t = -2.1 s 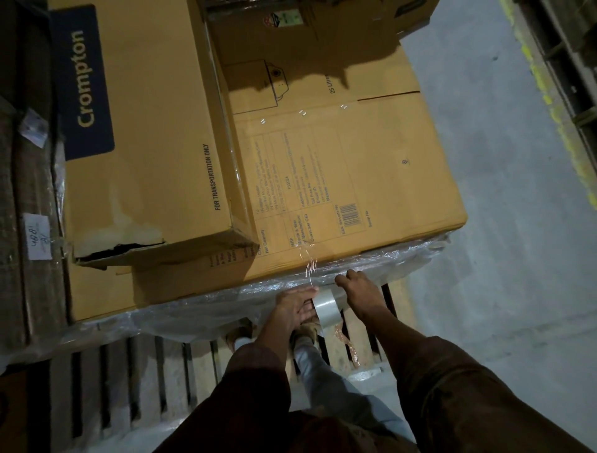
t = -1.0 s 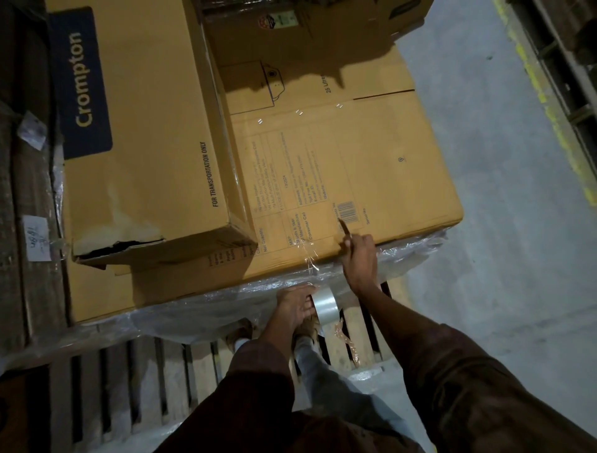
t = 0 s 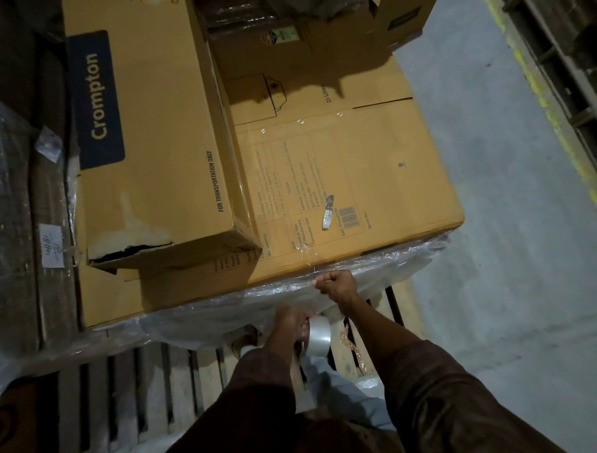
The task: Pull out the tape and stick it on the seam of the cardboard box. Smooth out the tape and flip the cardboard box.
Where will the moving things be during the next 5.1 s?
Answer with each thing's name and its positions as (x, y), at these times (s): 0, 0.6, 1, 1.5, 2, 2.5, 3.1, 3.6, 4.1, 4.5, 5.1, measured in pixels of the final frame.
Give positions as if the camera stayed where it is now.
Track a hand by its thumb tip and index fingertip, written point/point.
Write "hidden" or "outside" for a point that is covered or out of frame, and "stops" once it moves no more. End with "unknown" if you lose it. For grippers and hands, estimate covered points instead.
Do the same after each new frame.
Crompton cardboard box: (157, 123) (157, 123) (157, 123) (157, 123) (157, 123) (157, 123) (160, 133) (161, 134) (166, 132) (169, 130) (170, 127)
roll of clear tape: (317, 336) (327, 189) (304, 186) (294, 200) stops
left hand: (311, 321)/(311, 318) (324, 184)/(328, 179) (301, 201)/(327, 168) (336, 258)/(332, 257) (268, 276)/(268, 275) (107, 271)/(95, 234) (102, 260)/(88, 247) (107, 261)/(96, 251) (108, 252)/(89, 245) (118, 257)/(104, 217) (129, 251)/(114, 209)
right hand: (314, 287)/(318, 285) (311, 286)/(318, 290) (313, 286)/(319, 287) (328, 284)/(333, 283) unknown

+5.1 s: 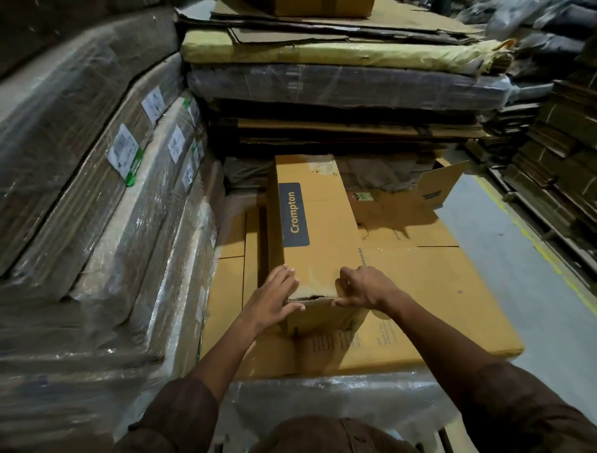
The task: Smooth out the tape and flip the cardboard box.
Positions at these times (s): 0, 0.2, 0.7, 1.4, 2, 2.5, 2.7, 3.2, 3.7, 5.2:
left hand: (305, 305)/(297, 277) (300, 307)/(296, 274) (303, 303)/(298, 286) (303, 297)/(296, 289) (298, 291)/(297, 289) (295, 287)/(296, 282) (313, 288)/(299, 278) (291, 285)/(296, 283) (312, 304)/(302, 292) (296, 296)/(302, 289)
right hand: (333, 302)/(347, 284) (328, 303)/(341, 281) (329, 303)/(336, 283) (327, 296)/(344, 289) (326, 295)/(343, 284) (334, 286)/(345, 279) (321, 293)/(341, 286) (327, 286)/(342, 283) (323, 299)/(339, 281) (335, 294)/(353, 291)

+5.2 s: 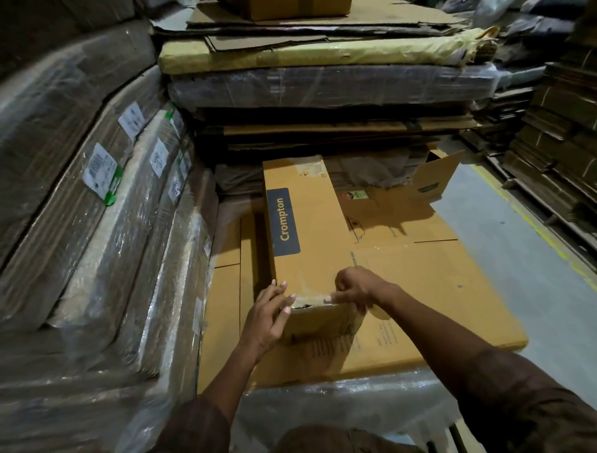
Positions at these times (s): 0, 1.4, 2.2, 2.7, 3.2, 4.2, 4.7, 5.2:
Crompton cardboard box: (308, 243) (315, 242) (309, 242) (296, 252) (304, 240) (293, 215) stops
left hand: (288, 304)/(294, 296) (286, 290)/(271, 278) (269, 291)/(263, 279) (326, 270)/(298, 251) (299, 280)/(310, 246) (246, 235)/(259, 214) (258, 232)/(258, 216) (273, 245)/(252, 219)
right hand: (327, 300)/(346, 295) (330, 280)/(343, 271) (332, 276)/(348, 268) (322, 296)/(315, 294) (338, 260)/(324, 228) (354, 220)/(364, 211) (358, 237)/(372, 221) (367, 236)/(391, 212)

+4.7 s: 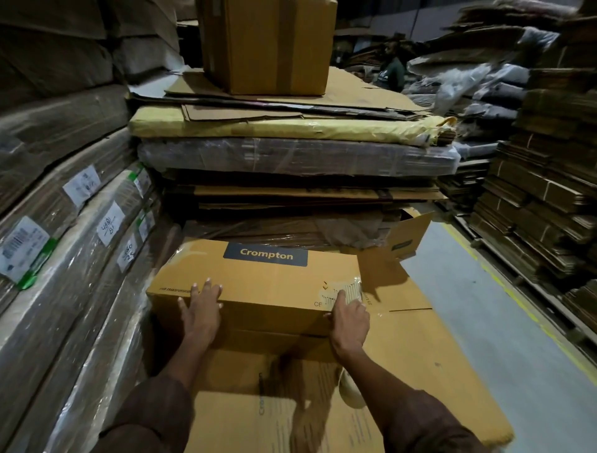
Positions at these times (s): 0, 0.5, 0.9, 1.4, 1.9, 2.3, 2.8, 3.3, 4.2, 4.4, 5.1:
Crompton cardboard box: (258, 289) (258, 290) (259, 294) (259, 299) (269, 310) (261, 326) (255, 301) (250, 257) (267, 279) (265, 277) (252, 269)
left hand: (218, 305)/(220, 285) (234, 321)/(213, 290) (242, 328)/(214, 295) (292, 322)/(246, 324) (237, 331)/(238, 342) (182, 335)/(227, 338) (181, 239)/(209, 258) (199, 230)/(157, 173) (180, 249)/(197, 254) (201, 268)/(212, 272) (220, 294)/(209, 302)
right hand: (328, 315)/(344, 297) (338, 316)/(363, 290) (332, 324)/(350, 310) (314, 342)/(329, 329) (332, 328)/(338, 343) (315, 307)/(307, 346) (292, 241)/(292, 239) (289, 218)/(326, 176) (324, 231)/(336, 237) (306, 248)/(320, 250) (262, 312)/(286, 284)

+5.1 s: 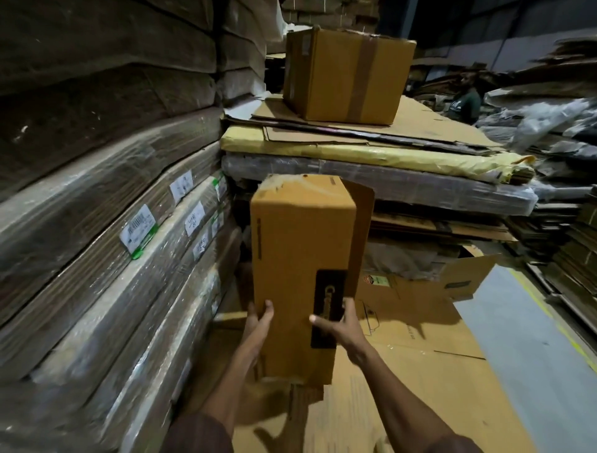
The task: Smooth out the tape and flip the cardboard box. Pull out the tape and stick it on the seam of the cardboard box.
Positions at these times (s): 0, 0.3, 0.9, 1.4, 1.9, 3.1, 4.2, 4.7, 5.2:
Crompton cardboard box: (302, 278) (294, 268) (295, 324) (301, 344) (303, 330) (318, 333) (314, 349) stops
roll of clear tape: (383, 446) (383, 446) (383, 446) (383, 446) hidden outside (373, 334) (324, 350) (303, 346)
left hand: (272, 295)/(260, 301) (271, 279)/(247, 271) (275, 303)/(267, 293) (281, 352)/(266, 320) (285, 331)/(260, 337) (354, 348)/(344, 337) (323, 285)/(323, 311) (318, 313)/(308, 310) (302, 314)/(293, 306)
right hand: (307, 319)/(332, 299) (307, 286)/(335, 266) (312, 296)/(327, 296) (312, 357)/(332, 325) (322, 335)/(351, 340) outside (372, 323)/(365, 316) (329, 342)/(323, 330) (313, 339)/(306, 322)

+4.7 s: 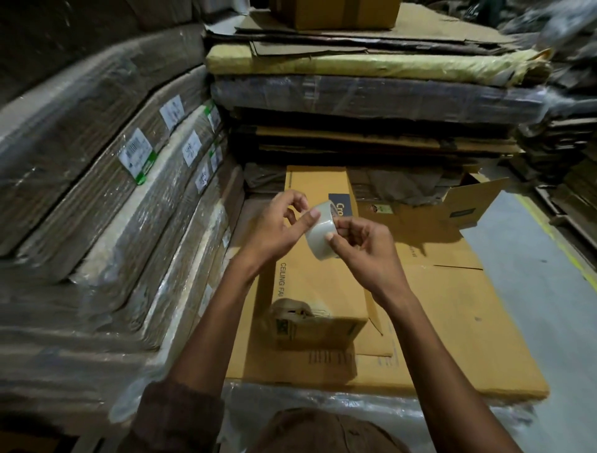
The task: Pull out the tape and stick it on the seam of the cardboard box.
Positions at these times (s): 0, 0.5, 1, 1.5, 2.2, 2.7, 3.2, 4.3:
roll of clear tape: (323, 230) (301, 229) (318, 228) (331, 219) (351, 239) (350, 236) (350, 233) (344, 237)
left hand: (318, 210)/(309, 211) (303, 213)/(295, 209) (311, 214)/(307, 212) (315, 226)/(315, 221) (320, 243)/(332, 238) (323, 246)/(333, 246) (326, 250)/(338, 241) (327, 250)/(339, 239)
right hand: (330, 234)/(324, 224) (314, 232)/(307, 219) (321, 227)/(315, 214) (330, 220)/(328, 206) (361, 208)/(371, 203) (359, 208)/(361, 213) (361, 218)/(342, 214) (372, 186)/(346, 215)

